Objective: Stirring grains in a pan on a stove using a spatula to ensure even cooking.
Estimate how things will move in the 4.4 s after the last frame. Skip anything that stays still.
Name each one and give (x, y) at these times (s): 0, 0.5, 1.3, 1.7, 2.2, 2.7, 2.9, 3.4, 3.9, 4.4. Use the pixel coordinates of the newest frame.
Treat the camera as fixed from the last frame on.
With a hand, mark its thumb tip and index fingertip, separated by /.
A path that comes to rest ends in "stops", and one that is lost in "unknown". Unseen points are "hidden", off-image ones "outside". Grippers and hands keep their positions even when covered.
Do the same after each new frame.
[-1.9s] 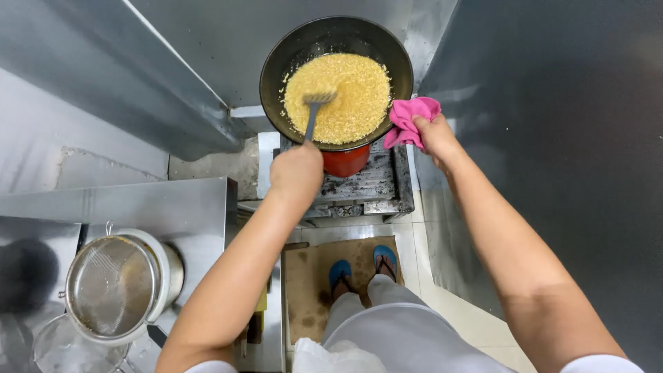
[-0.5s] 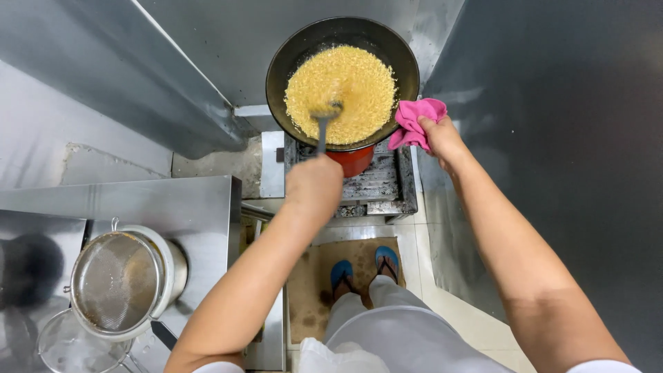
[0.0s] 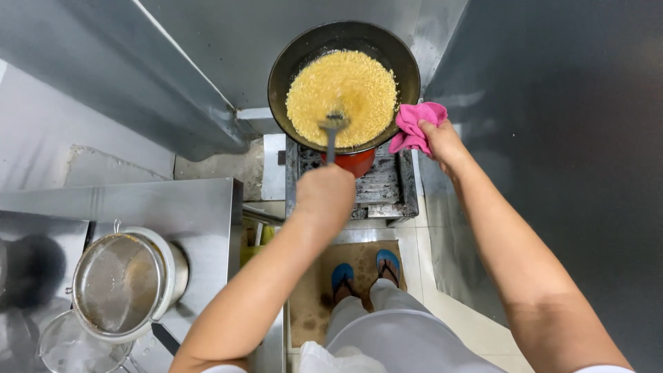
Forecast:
gray slotted spatula: (331, 137) (342, 140) (304, 107) (290, 133) (273, 114) (302, 76) (294, 73) (277, 100) (300, 63) (344, 65)
left hand: (329, 192)/(331, 195) (338, 189)/(337, 189) (273, 131)/(272, 140) (241, 150)/(244, 155) (208, 109)/(219, 120) (234, 86)/(270, 82) (252, 89)/(261, 87) (266, 123)/(268, 116) (275, 93)/(275, 88) (306, 82)/(312, 79)

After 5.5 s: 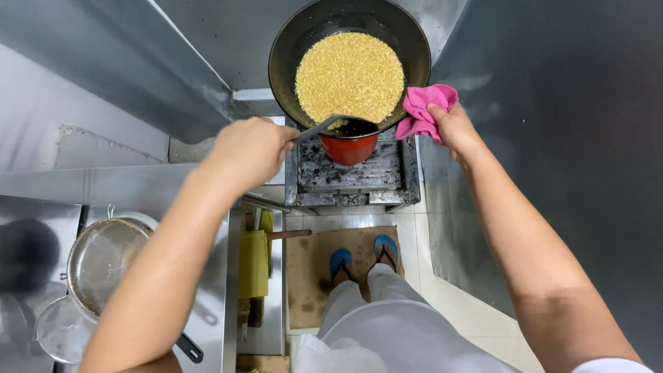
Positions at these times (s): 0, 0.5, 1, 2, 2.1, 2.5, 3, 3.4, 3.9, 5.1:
gray slotted spatula: (328, 123) (359, 116) (376, 105) (306, 105) (316, 124) (300, 116) (297, 88) (296, 100) (287, 106) (277, 101)
pink cloth: (426, 110) (426, 109) (425, 109) (424, 109) (425, 109) (425, 109) (425, 109) (436, 108) (474, 191) (456, 328)
left hand: (289, 148)/(294, 143) (326, 156)/(336, 149) (356, 149)/(358, 144) (260, 136)/(271, 132) (262, 150)/(272, 148) (245, 149)/(258, 146) (255, 130)/(263, 118) (282, 170)/(280, 155) (279, 175)/(274, 159) (270, 164)/(265, 145)
right hand: (427, 101)/(433, 101) (427, 99)/(429, 100) (429, 96)/(432, 98) (427, 97)/(430, 99) (428, 97)/(430, 99) (428, 96)/(430, 98) (425, 96)/(428, 100) (443, 94)/(442, 102) (488, 188)/(476, 196) (468, 323)/(445, 334)

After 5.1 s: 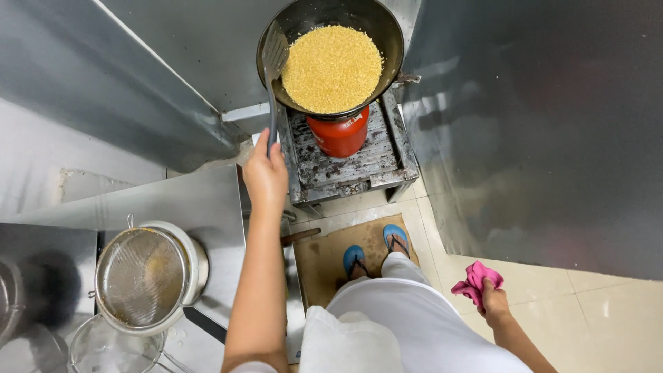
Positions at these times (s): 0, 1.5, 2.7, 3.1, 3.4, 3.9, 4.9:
gray slotted spatula: (271, 85) (333, 58) (304, 87) (311, 49) (309, 74) (291, 94) (303, 51)
pink cloth: (478, 285) (492, 302) (490, 289) (491, 292) (488, 287) (484, 280) (491, 292)
left hand: (274, 145)/(266, 130) (300, 77)/(305, 73) (274, 127)/(278, 116) (287, 86)/(293, 76) (286, 113)/(291, 104) (251, 130)/(260, 121) (282, 93)/(286, 83)
right hand: (488, 278)/(468, 293) (502, 295)/(486, 310) (501, 280)/(483, 297) (501, 284)/(484, 301) (498, 278)/(483, 294) (494, 272)/(479, 289) (500, 282)/(490, 299)

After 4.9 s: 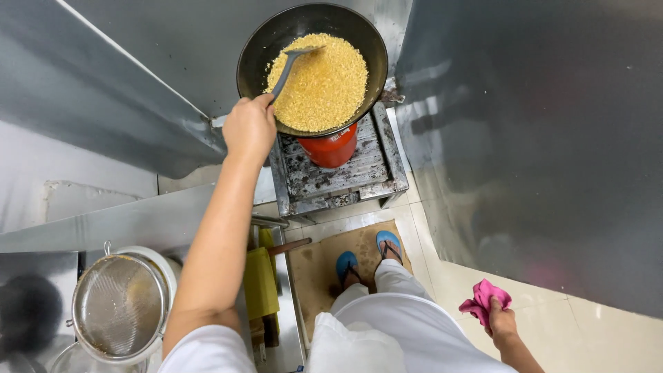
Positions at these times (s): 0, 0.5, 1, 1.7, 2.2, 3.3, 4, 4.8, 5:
gray slotted spatula: (289, 64) (299, 100) (271, 129) (300, 71) (299, 90) (272, 94) (293, 107) (302, 119) (299, 93)
pink cloth: (485, 303) (481, 294) (479, 292) (483, 298) (480, 292) stops
left hand: (268, 107)/(272, 97) (271, 144)/(276, 131) (219, 153)/(235, 148) (280, 115)/(282, 104) (275, 134)/(281, 123) (233, 140)/(248, 120) (255, 166)/(276, 145) (270, 158)/(278, 146) (275, 136)/(279, 124)
right hand: (494, 293)/(483, 309) (491, 284)/(476, 302) (489, 282)/(476, 302) (494, 289)/(477, 305) (490, 281)/(476, 300) stops

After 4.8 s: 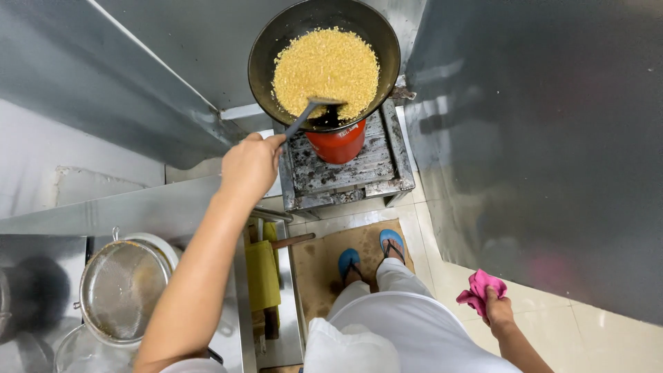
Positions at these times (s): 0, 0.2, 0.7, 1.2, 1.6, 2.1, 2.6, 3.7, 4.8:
gray slotted spatula: (309, 111) (306, 84) (315, 61) (319, 105) (300, 123) (354, 97) (323, 57) (320, 32) (272, 108)
pink cloth: (482, 291) (483, 292) (485, 294) (452, 200) (425, 91) (413, 89) stops
left hand: (275, 149)/(283, 137) (281, 127)/(285, 116) (304, 105)/(308, 100) (291, 149)/(297, 138) (249, 149)/(258, 140) (337, 145)/(340, 136) (316, 100)/(319, 95) (289, 52)/(296, 58) (222, 125)/(234, 128)
right hand: (491, 282)/(474, 301) (493, 284)/(476, 300) (495, 287)/(479, 302) (461, 188)/(461, 195) (436, 76)/(416, 90) (408, 83)/(410, 88) (407, 81)/(408, 90) (408, 87)/(404, 95) (410, 84)/(405, 88)

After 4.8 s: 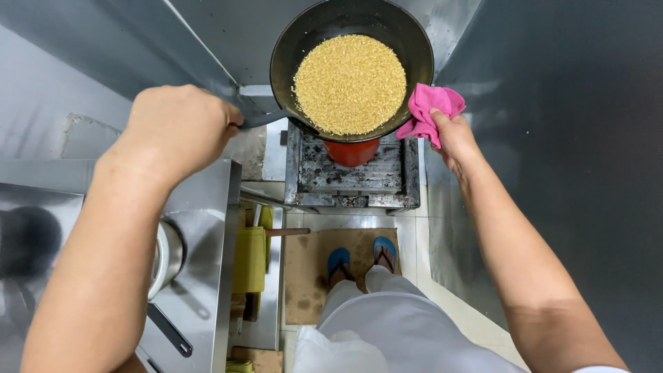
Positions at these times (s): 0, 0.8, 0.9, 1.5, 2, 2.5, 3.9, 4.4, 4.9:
gray slotted spatula: (278, 116) (271, 83) (275, 77) (288, 104) (306, 112) (331, 124) (329, 57) (333, 99) (297, 126)
left hand: (222, 126)/(235, 129) (193, 70)/(210, 82) (198, 62)/(215, 70) (225, 94)/(239, 97) (257, 131)/(264, 123) (282, 148)/(289, 144) (309, 102)/(309, 94) (304, 151)/(305, 144) (247, 158)/(254, 152)

